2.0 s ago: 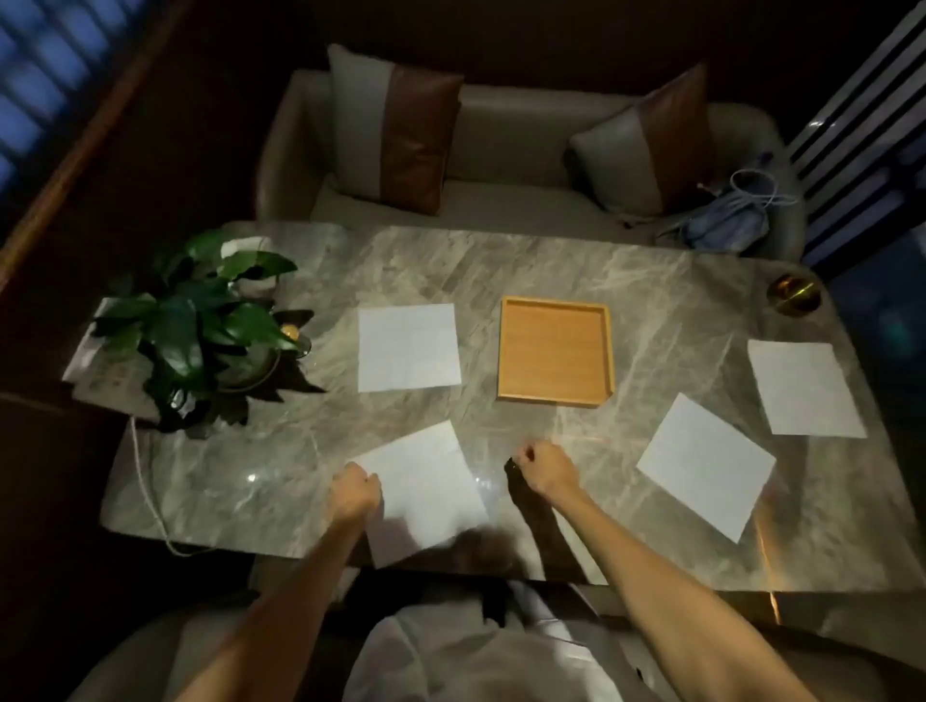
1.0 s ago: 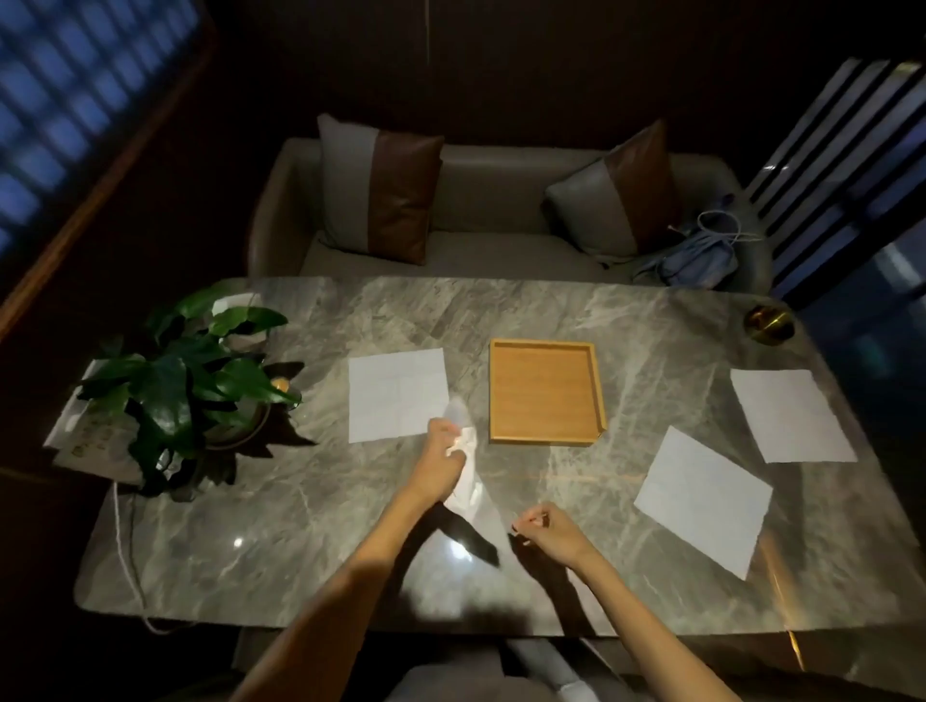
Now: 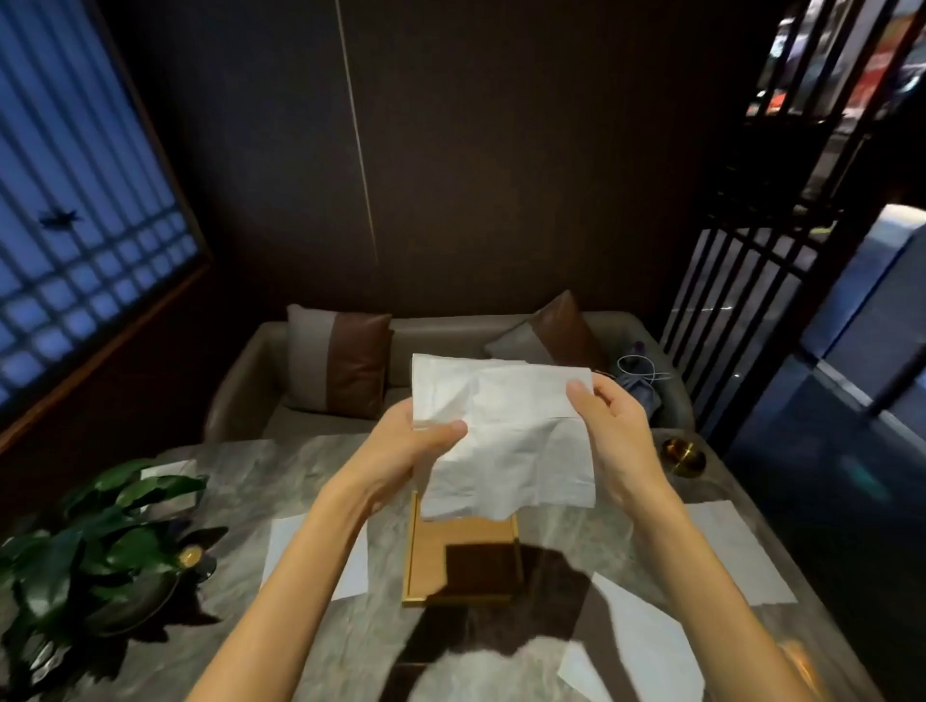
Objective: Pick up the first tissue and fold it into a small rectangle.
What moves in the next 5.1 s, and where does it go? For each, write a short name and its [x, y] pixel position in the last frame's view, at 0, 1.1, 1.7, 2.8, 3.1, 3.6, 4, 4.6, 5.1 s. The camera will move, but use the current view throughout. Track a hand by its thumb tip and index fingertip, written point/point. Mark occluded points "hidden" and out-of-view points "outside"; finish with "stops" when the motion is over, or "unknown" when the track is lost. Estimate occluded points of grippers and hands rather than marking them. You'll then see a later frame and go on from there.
white paper tissue: [503, 434] [482, 413] [485, 412] [494, 390] [490, 398] [503, 399] [502, 408] [490, 411] [495, 408]
left hand: [467, 418]/[474, 401] [388, 382]/[396, 375] [405, 364]/[415, 337] [461, 364]/[478, 367] [458, 367]/[471, 366] [450, 358]/[465, 348] [463, 376]/[474, 362] [448, 353]/[463, 378] [455, 354]/[464, 365]
right hand: [569, 382]/[558, 374] [564, 395]/[551, 389] [539, 367]/[520, 350] [532, 365]/[518, 367] [522, 372]/[513, 362] [534, 360]/[528, 339] [540, 354]/[529, 339] [506, 403]/[508, 371] [511, 399]/[508, 376]

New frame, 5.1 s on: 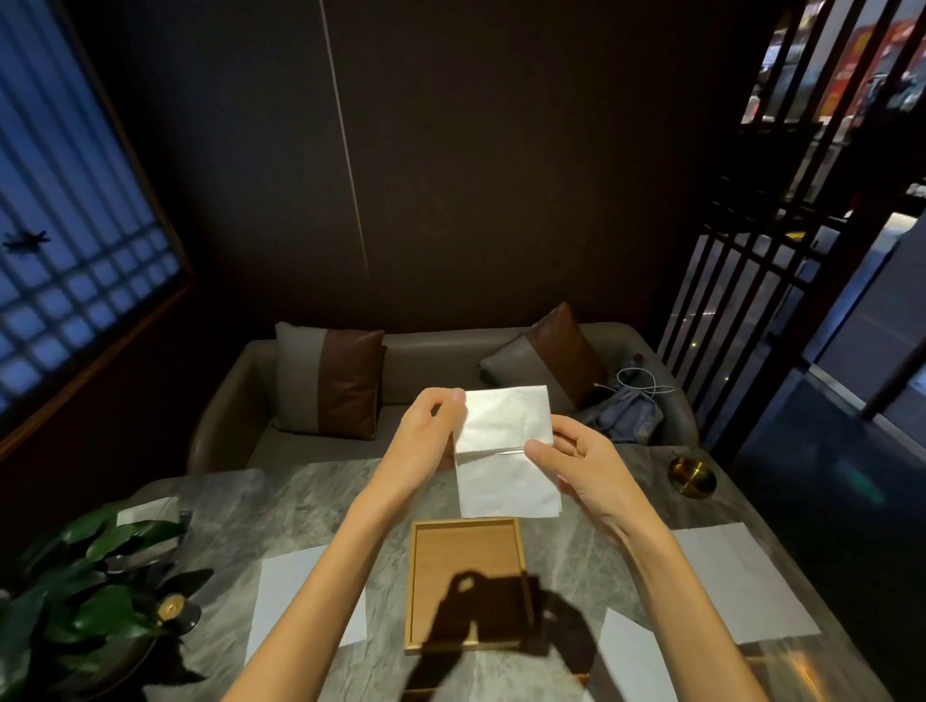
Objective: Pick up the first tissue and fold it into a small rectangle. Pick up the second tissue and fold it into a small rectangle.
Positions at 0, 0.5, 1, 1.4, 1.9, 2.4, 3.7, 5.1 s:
white paper tissue: [506, 452] [519, 447] [511, 444] [502, 480] [480, 513] [462, 653] [463, 701] [463, 701]
white paper tissue: [294, 596] [294, 596] [294, 596] [294, 596] [294, 596] [294, 596] [255, 545] [502, 478]
left hand: [462, 393]/[472, 405] [481, 429]/[485, 414] [478, 433]/[480, 421] [483, 440]/[490, 446] [461, 470]/[470, 477] [447, 662]/[447, 661] [262, 639]/[249, 646] [442, 472]/[408, 406]
right hand: [525, 443]/[521, 416] [542, 436]/[535, 433] [550, 407]/[528, 395] [507, 443]/[511, 391] [500, 460]/[488, 460] [480, 665]/[480, 653] [356, 603]/[364, 602] [566, 427]/[559, 416]

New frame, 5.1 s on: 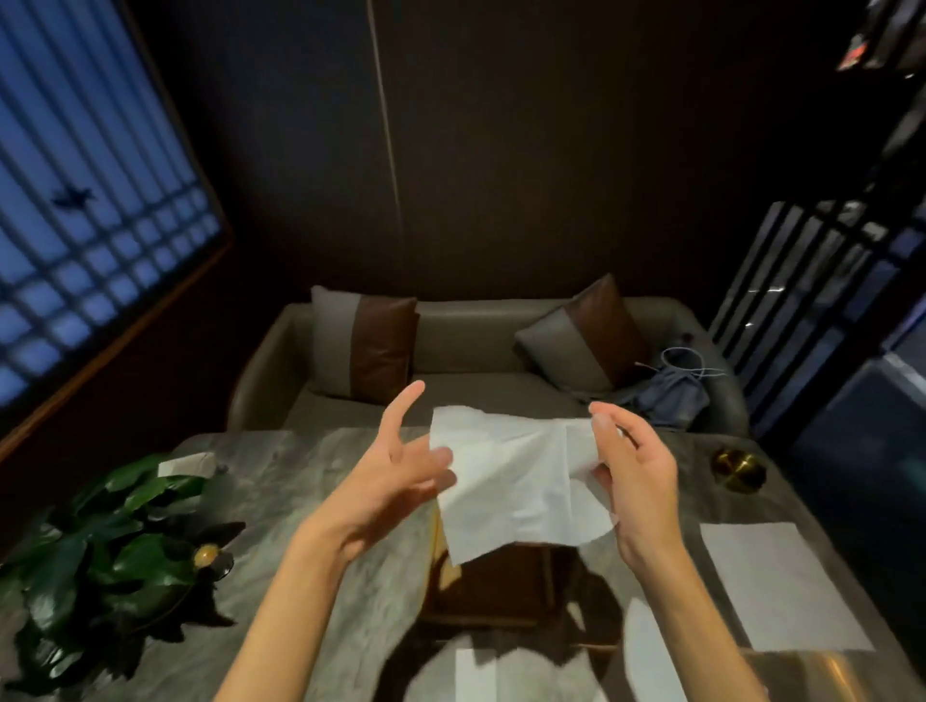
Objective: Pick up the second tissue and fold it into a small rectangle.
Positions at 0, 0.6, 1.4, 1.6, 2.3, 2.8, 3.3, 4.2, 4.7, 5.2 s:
white paper tissue: [518, 478] [663, 466] [610, 453] [605, 455] [634, 515] [630, 480] [639, 479] [617, 479] [617, 471] [632, 458]
left hand: [457, 457]/[426, 382] [551, 390]/[558, 367] [501, 379]/[508, 375] [486, 377]/[497, 385] [594, 435]/[615, 428] [574, 421]/[552, 358] [575, 418]/[581, 402] [561, 414]/[537, 376] [572, 448]/[577, 418] [567, 422]/[576, 425]
right hand: [599, 415]/[592, 402] [731, 407]/[738, 376] [702, 412]/[698, 400] [697, 410]/[694, 399] [665, 395]/[670, 328] [653, 417]/[698, 351] [656, 429]/[658, 395] [642, 447]/[660, 380] [627, 469]/[626, 411] [661, 419]/[646, 414]

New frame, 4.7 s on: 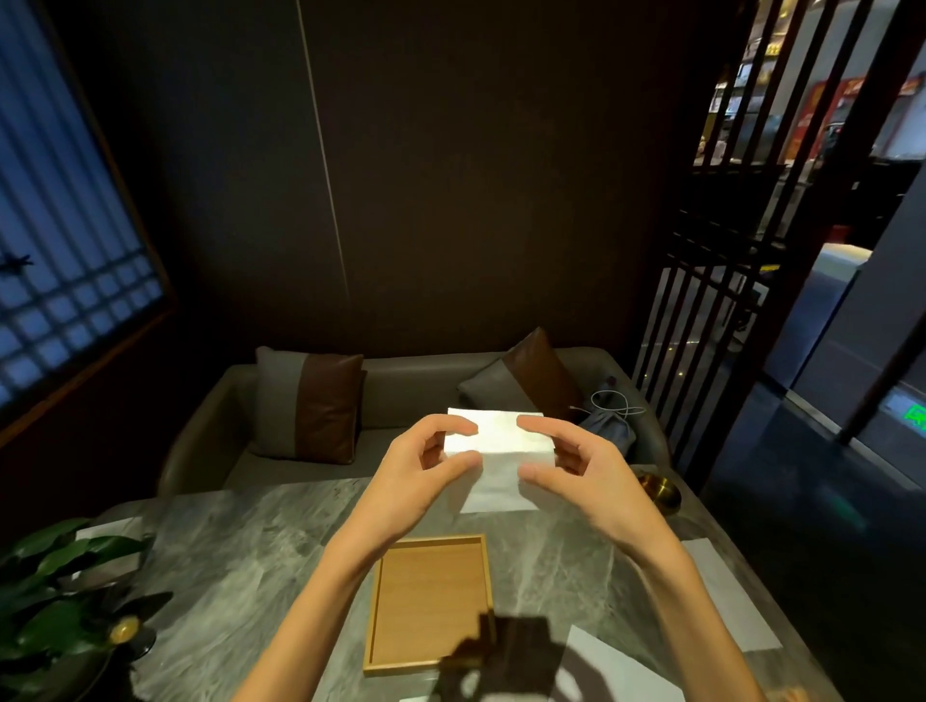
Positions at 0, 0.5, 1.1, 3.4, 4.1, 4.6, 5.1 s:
white paper tissue: [499, 456] [512, 446] [502, 445] outside outside outside [436, 700]
left hand: [476, 451]/[478, 424] [471, 430]/[478, 431] [504, 473]/[508, 463] outside/[387, 699] outside outside [500, 681]/[512, 689]
right hand: [518, 463]/[515, 416] [545, 423]/[535, 421] [515, 438]/[558, 384] outside outside outside outside

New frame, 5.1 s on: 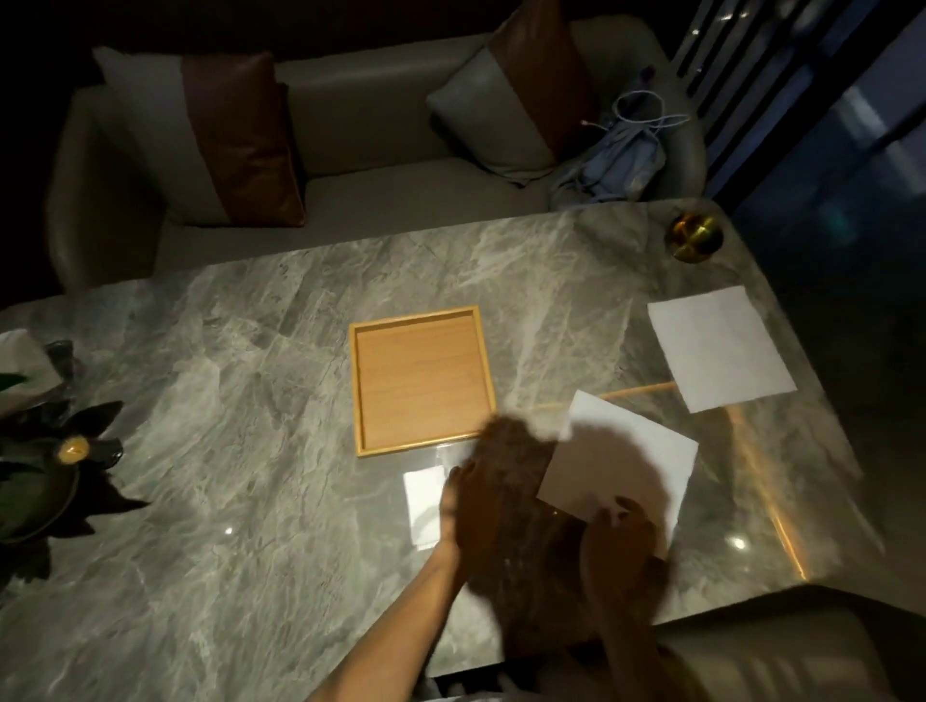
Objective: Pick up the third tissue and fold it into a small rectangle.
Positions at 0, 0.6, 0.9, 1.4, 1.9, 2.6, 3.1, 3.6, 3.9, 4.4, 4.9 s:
white paper tissue: [619, 469] [607, 474] [562, 371] [456, 233] [505, 255] [684, 244] [735, 223] [562, 145] [617, 188] [548, 240] [553, 234]
left hand: [504, 466]/[516, 466] [574, 465]/[557, 447] [513, 367]/[533, 350] [360, 198]/[493, 151] [297, 32]/[389, 91] [642, 357]/[600, 266] [633, 283]/[601, 285] [370, 25]/outside [566, 238]/[543, 60] [481, 147]/[522, 174] [465, 156]/[501, 102]
right hand: [603, 510]/[609, 504] [618, 532]/[632, 540] [595, 412]/[624, 306] [599, 268]/[632, 62] [629, 198]/[648, 105] [722, 147]/[741, 109] [778, 97]/[829, 44] [783, 74]/[792, 47] [606, 56]/[585, 59] [626, 118]/[630, 30] [621, 130]/[617, 64]

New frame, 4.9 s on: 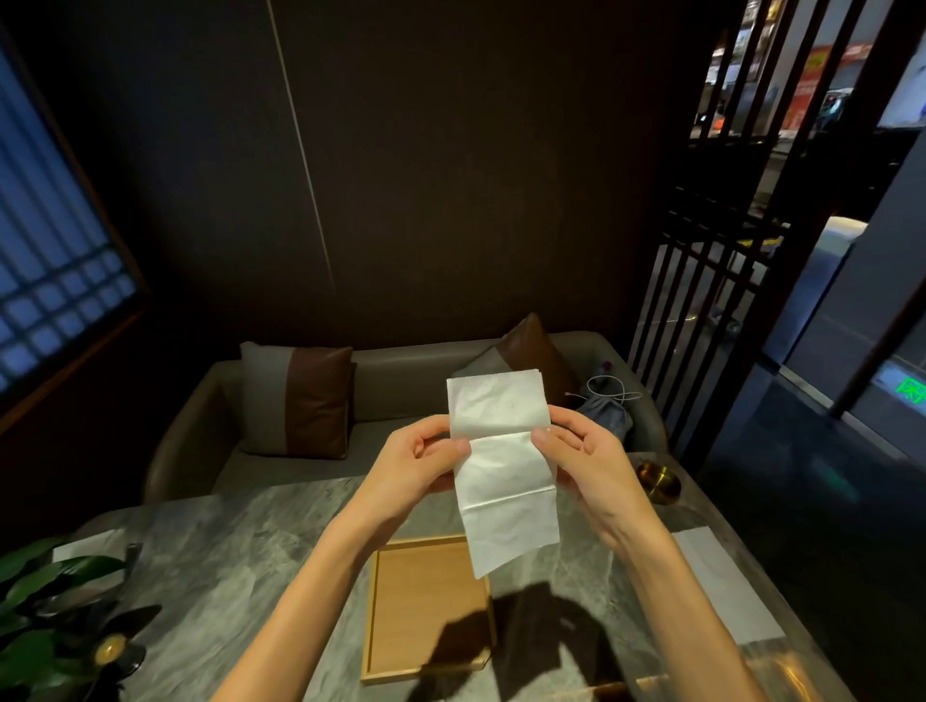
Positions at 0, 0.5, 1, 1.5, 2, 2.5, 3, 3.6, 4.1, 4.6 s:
white paper tissue: [503, 470] [521, 481] [518, 524] [510, 533] [494, 476] [494, 498] [492, 507] [513, 494] [519, 495] [527, 503]
left hand: [469, 438]/[484, 420] [474, 431]/[484, 421] [449, 476]/[480, 446] [460, 447]/[477, 461] [471, 435]/[469, 459] [468, 434]/[481, 429] [460, 427]/[459, 470] [480, 458]/[493, 450] [469, 451]/[484, 445] [481, 458]/[494, 443]
right hand: [532, 431]/[530, 406] [544, 420]/[538, 412] [537, 460]/[523, 461] [537, 481]/[529, 507] [527, 451]/[521, 439] [532, 451]/[527, 425] [532, 438]/[521, 443] [550, 427]/[533, 424] [540, 451]/[534, 432] [544, 438]/[532, 420]

